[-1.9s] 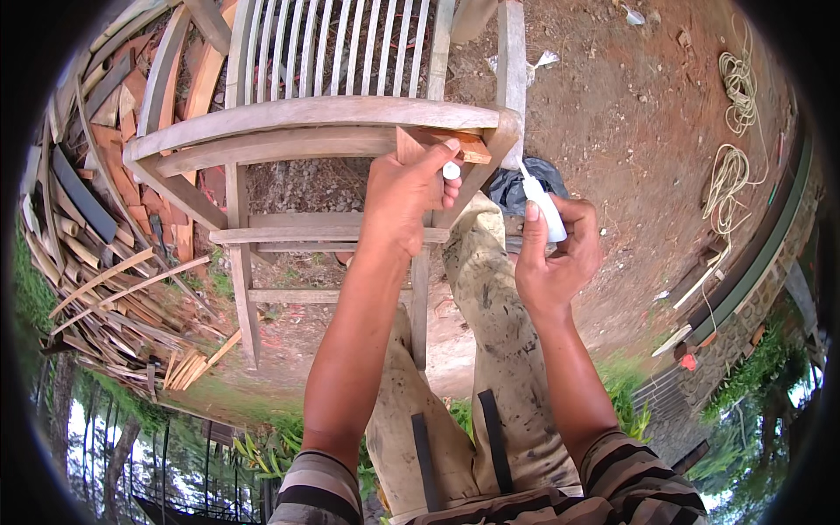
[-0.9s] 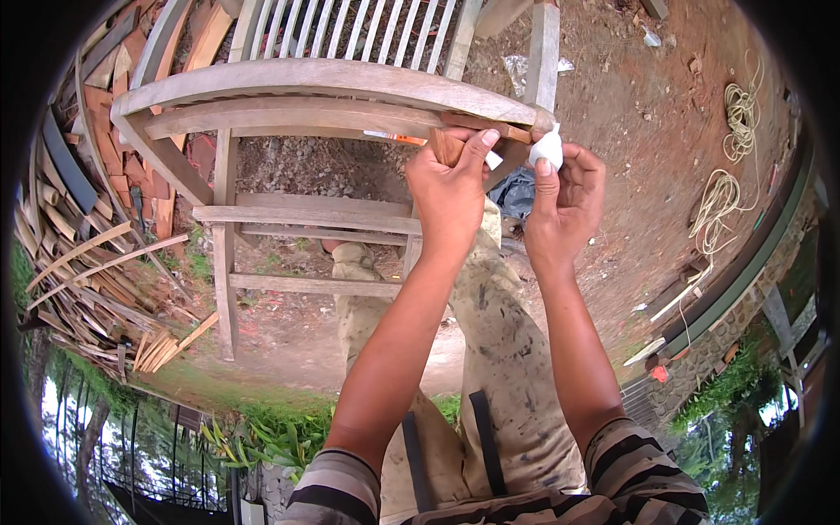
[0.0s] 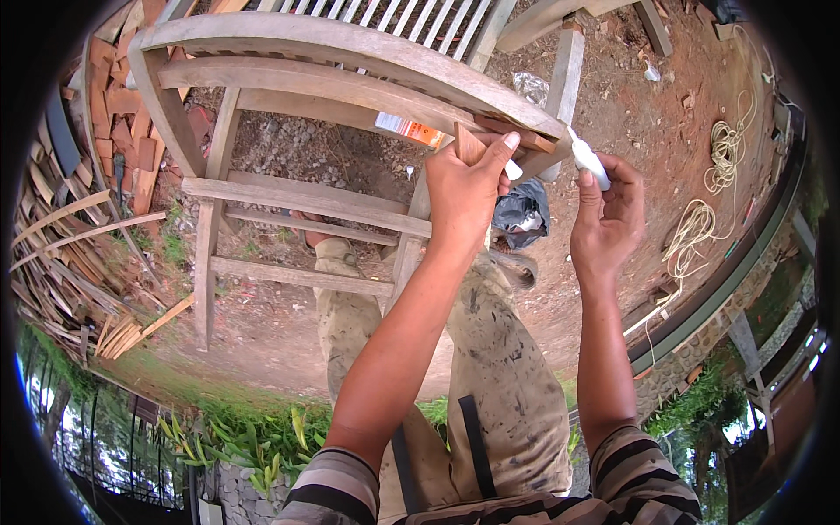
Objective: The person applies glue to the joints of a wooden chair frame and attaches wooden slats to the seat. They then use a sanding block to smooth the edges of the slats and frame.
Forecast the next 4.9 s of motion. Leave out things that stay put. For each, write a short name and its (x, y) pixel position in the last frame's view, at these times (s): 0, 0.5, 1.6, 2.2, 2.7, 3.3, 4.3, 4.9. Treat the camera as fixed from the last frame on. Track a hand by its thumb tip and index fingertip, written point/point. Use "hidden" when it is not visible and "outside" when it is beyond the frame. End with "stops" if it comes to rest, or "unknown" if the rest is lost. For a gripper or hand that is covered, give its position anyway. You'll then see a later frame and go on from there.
white glue bottle: (589, 163) (567, 159) (582, 184) (589, 177) (598, 178) (555, 149) (554, 149) (585, 169)
small white bottle cap: (512, 169) (537, 198) (537, 209) (561, 222) (567, 236) (564, 236) (553, 246) (549, 251)
flat reddish-brown wooden block: (469, 144) (487, 174) (494, 181) (521, 190) (532, 196) (529, 193) (523, 199) (521, 203)
left hand: (515, 137)/(508, 146) (532, 160)/(526, 182) (537, 175)/(531, 174) (558, 191)/(533, 160) (566, 201)/(528, 154) (560, 202)/(528, 154) (556, 214)/(525, 154) (553, 223)/(524, 153)
right hand: (585, 170)/(597, 159) (563, 165)/(576, 153) (548, 153)/(563, 143) (558, 150)/(571, 144) (580, 168)/(590, 144) (545, 152)/(548, 132) (540, 151)/(551, 133) (569, 167)/(592, 161)

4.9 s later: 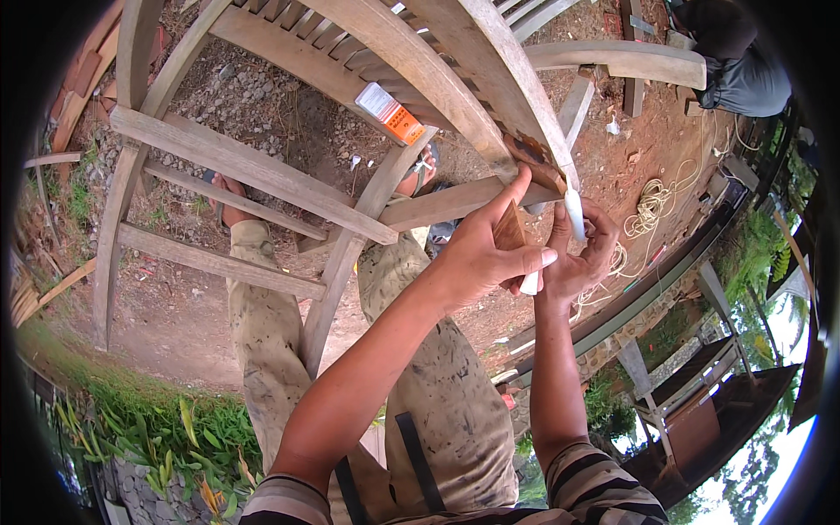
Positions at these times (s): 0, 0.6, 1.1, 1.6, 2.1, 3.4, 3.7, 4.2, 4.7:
white glue bottle: (574, 211) (565, 214) (575, 222) (573, 225) (564, 234) (512, 270) (357, 214) (313, 73) (421, 79)
small white bottle cap: (529, 282) (535, 284) (540, 278) (543, 285) (544, 281) (380, 279) (272, 180) (258, 20) (415, 26)
flat reddish-brown wooden block: (509, 230) (511, 230) (514, 224) (516, 230) (518, 224) (292, 221) (211, 160) (118, 65) (211, 19)
left hand: (549, 259)/(515, 179) (555, 258)/(510, 182) (559, 251)/(514, 182) (562, 256)/(512, 183) (567, 251)/(515, 178) (369, 210)/(357, 181) (268, 137)/(275, 121) (122, 26)/(149, 17) (190, 5)/outside
right hand: (559, 205)/(582, 206) (549, 208)/(576, 209) (563, 222)/(585, 223) (573, 231)/(585, 233) (558, 237)/(577, 240) (493, 266)/(513, 254) (283, 195)/(323, 162) (267, 51)/(297, 40) (400, 37)/(427, 49)

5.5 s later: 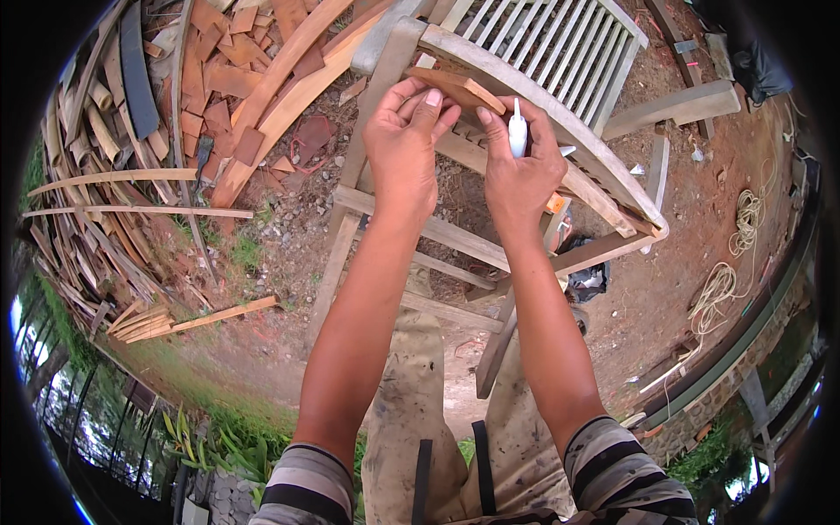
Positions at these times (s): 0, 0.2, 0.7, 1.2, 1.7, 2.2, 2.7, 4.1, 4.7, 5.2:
white glue bottle: (517, 133) (516, 121) (528, 137) (535, 143) (504, 112) (504, 120) (513, 117) (519, 116) (539, 137) (514, 120)
flat reddish-brown wooden block: (459, 91) (455, 80) (456, 87) (461, 106) (443, 74) stops
left hand: (438, 89)/(429, 80) (448, 95)/(432, 86) (475, 91)/(451, 90) (457, 132)/(458, 107) (425, 68)/outside (436, 65)/(433, 7) (417, 48)/(410, 4) (437, 68)/(439, 20) (435, 70)/(436, 16) (430, 71)/(431, 17)
right hand: (482, 114)/(502, 101) (485, 97)/(500, 91) (493, 116)/(507, 108) (493, 126)/(507, 90) (472, 91)/(486, 90) (477, 99)/(494, 95) (482, 95)/(496, 97) (486, 94)/(501, 101) (518, 131)/(530, 104) (499, 121)/(517, 108)

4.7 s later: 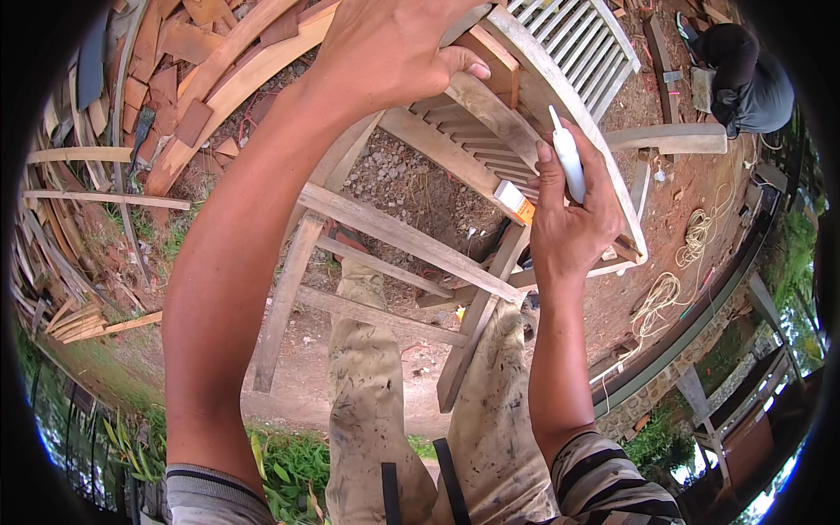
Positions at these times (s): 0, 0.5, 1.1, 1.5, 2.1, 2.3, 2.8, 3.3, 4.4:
white glue bottle: (568, 159) (543, 134) (579, 137) (577, 91) (585, 84) (585, 85) (595, 85) (577, 36) (600, 40)
flat reddish-brown wooden block: (491, 62) (499, 63) (501, 62) (499, 57) (506, 62) (506, 62) (493, 59) (506, 78) (487, 52)
left hand: (466, 55)/outside (460, 55)/outside (475, 60)/outside (483, 67)/(486, 3) (507, 63)/(490, 9) (490, 60)/(478, 4) (480, 72)/(493, 3) (450, 64)/(468, 45) outside
right hand: (544, 147)/(566, 121) (527, 132)/(547, 121) (562, 127)/(579, 117) (568, 84)/(562, 83) (575, 78)/(565, 77) (574, 78)/(565, 82) (584, 71)/(575, 75) (562, 29)/(575, 42) (572, 25)/(588, 47)

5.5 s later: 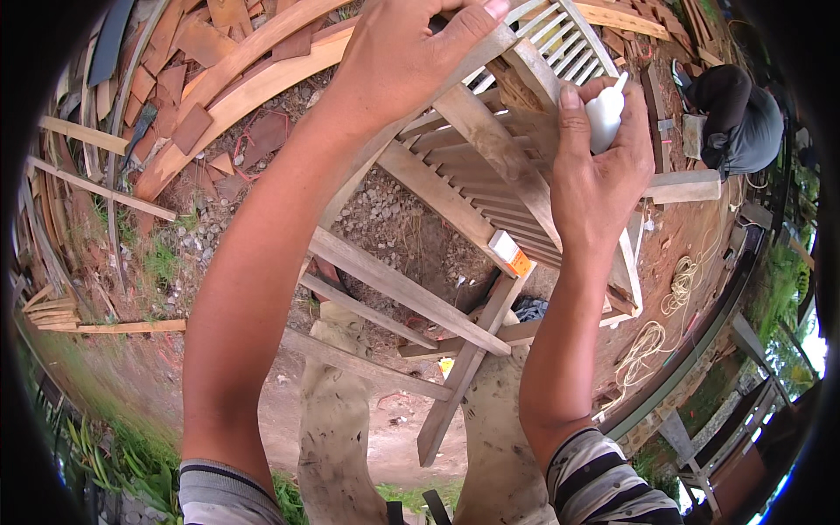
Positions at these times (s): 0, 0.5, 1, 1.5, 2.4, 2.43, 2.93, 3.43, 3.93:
white glue bottle: (605, 115) (587, 85) (602, 96) (597, 103) (560, 186) (554, 183) (551, 175) (603, 131) (615, 125)
flat reddish-brown wooden block: (513, 85) (513, 85) (513, 85) (513, 85) (517, 116) (513, 115) (490, 103) stops
left hand: outside/(466, 3) (410, 117)/(361, 125) (436, 120)/(368, 124) (439, 123)/(372, 114) (476, 101)/(507, 67) (473, 102)/(504, 66) (523, 123)/(458, 82) (533, 110)/(481, 108) (531, 110)/(489, 115)
right hand: (573, 87)/(584, 87) (552, 62)/(554, 55) (560, 68)/(563, 62) (557, 72)/(559, 62) (536, 162)/(539, 122) (536, 162)/(537, 122) (537, 167)/(530, 115) (559, 103)/(552, 88) (575, 93)/(568, 80)

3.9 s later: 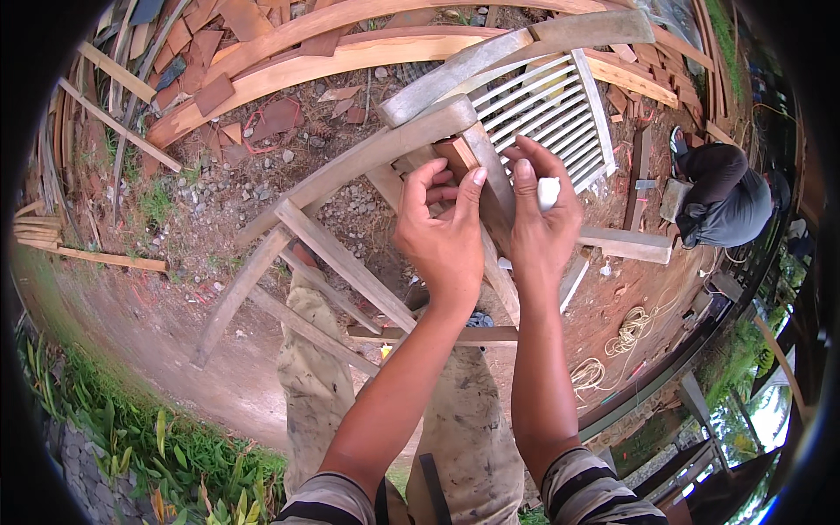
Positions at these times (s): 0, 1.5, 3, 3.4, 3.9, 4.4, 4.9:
white glue bottle: (547, 192) (522, 161) (519, 166) (520, 165) (521, 169) (545, 188) (526, 201)
flat reddish-brown wooden block: (457, 156) (437, 165) (433, 164) (444, 159) (457, 154) (461, 149) (468, 152)
left hand: (481, 170)/(450, 165) (448, 191)/(437, 190) (456, 192)/(443, 206) (471, 185)/(457, 178) (466, 185)/(450, 149) (476, 180)/(416, 158) (466, 162)/(451, 146)
right hand: (519, 162)/(522, 148) (521, 163)/(511, 157) (518, 167)/(513, 160) (517, 167)/(513, 159) (519, 172)/(513, 163) (536, 193)/(543, 180) (519, 201)/(527, 190)

